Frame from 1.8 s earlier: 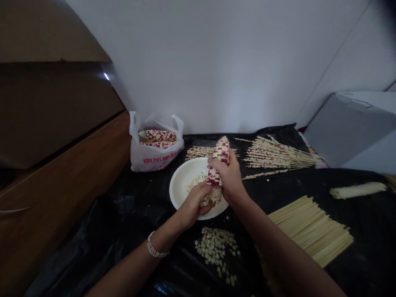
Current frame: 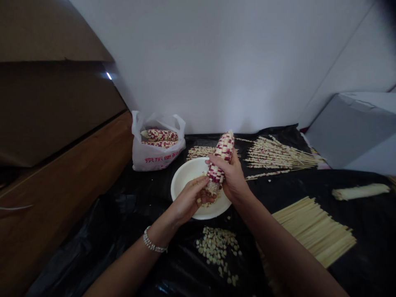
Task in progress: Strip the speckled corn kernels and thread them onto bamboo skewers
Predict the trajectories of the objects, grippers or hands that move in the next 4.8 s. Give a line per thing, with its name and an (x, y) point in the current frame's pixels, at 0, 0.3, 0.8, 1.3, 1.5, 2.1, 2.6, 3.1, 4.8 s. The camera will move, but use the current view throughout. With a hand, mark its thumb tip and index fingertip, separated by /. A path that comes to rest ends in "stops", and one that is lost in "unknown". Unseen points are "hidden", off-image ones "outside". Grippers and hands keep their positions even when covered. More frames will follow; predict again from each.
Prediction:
left hand: (211, 179)/(217, 180) (208, 183)/(215, 182) (209, 185)/(213, 184) (212, 190)/(216, 186) (213, 188)/(217, 186) (210, 183)/(216, 189) (211, 185)/(216, 188) (211, 190)/(216, 185) (210, 186)/(217, 192)
right hand: (211, 158)/(220, 150) (208, 162)/(216, 152) (208, 162)/(215, 155) stops

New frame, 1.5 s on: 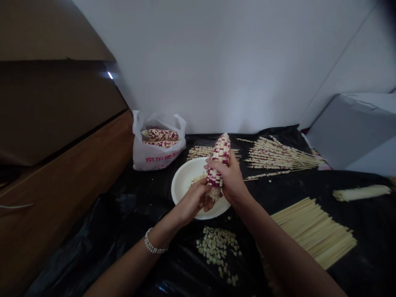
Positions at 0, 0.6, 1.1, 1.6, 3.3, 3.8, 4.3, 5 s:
left hand: (213, 188)/(218, 187) (211, 183)/(216, 189) (211, 185)/(217, 188) (211, 190)/(216, 185) (211, 186)/(217, 192) (214, 187)/(216, 196) (211, 188)/(214, 195) (210, 185)/(217, 200)

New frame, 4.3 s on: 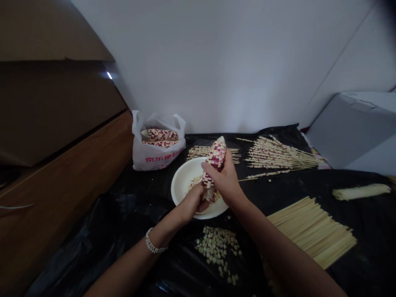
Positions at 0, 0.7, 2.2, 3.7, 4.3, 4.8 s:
left hand: (211, 188)/(214, 194) (210, 185)/(217, 200) (210, 191)/(207, 198) (215, 198)/(210, 201) (213, 188)/(216, 202) (210, 191)/(216, 196)
right hand: (205, 164)/(214, 149) (206, 163)/(222, 144) stops

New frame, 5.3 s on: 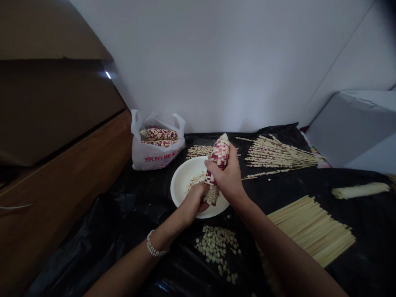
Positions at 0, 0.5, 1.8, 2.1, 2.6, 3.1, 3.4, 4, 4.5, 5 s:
left hand: (209, 187)/(212, 198) (207, 179)/(211, 184) (212, 186)/(212, 192) (210, 184)/(215, 188) (209, 181)/(211, 187) (210, 184)/(212, 188) (210, 188)/(210, 193) (210, 191)/(210, 193) (211, 180)/(214, 188) (212, 186)/(211, 191)
right hand: (208, 162)/(222, 142) (212, 154)/(220, 145) (210, 159)/(218, 153) (213, 156)/(220, 153) (209, 159)/(217, 152) (210, 159)/(217, 154) (208, 162)/(216, 155) (209, 161)/(215, 156) stops

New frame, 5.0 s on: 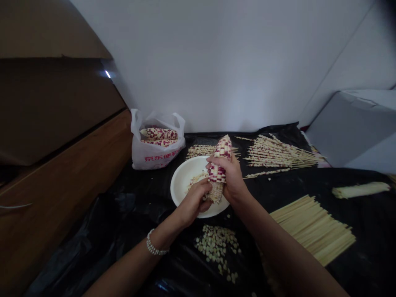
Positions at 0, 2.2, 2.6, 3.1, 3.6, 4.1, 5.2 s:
purple and white speckled corn cob: (219, 168) (212, 166) (215, 164) (211, 165) (214, 165) (214, 165) (210, 169)
left hand: (212, 186)/(211, 191) (207, 191)/(214, 192) (208, 176)/(218, 186) (208, 184)/(214, 191) (207, 182)/(215, 191) (214, 178)/(217, 191) (207, 191)/(208, 196)

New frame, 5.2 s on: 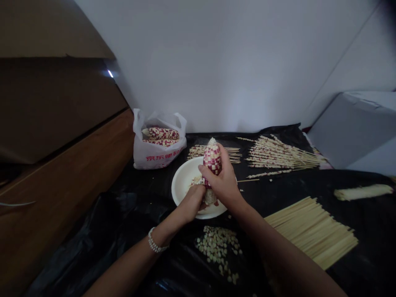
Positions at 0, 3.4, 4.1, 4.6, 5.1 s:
left hand: (207, 192)/(208, 196) (208, 186)/(219, 190) (211, 177)/(221, 187) (213, 182)/(218, 192) (210, 186)/(214, 190)
right hand: (202, 166)/(215, 141) (209, 160)/(216, 147) (212, 155)/(218, 148) (211, 157)/(219, 145) (209, 159)/(216, 148)

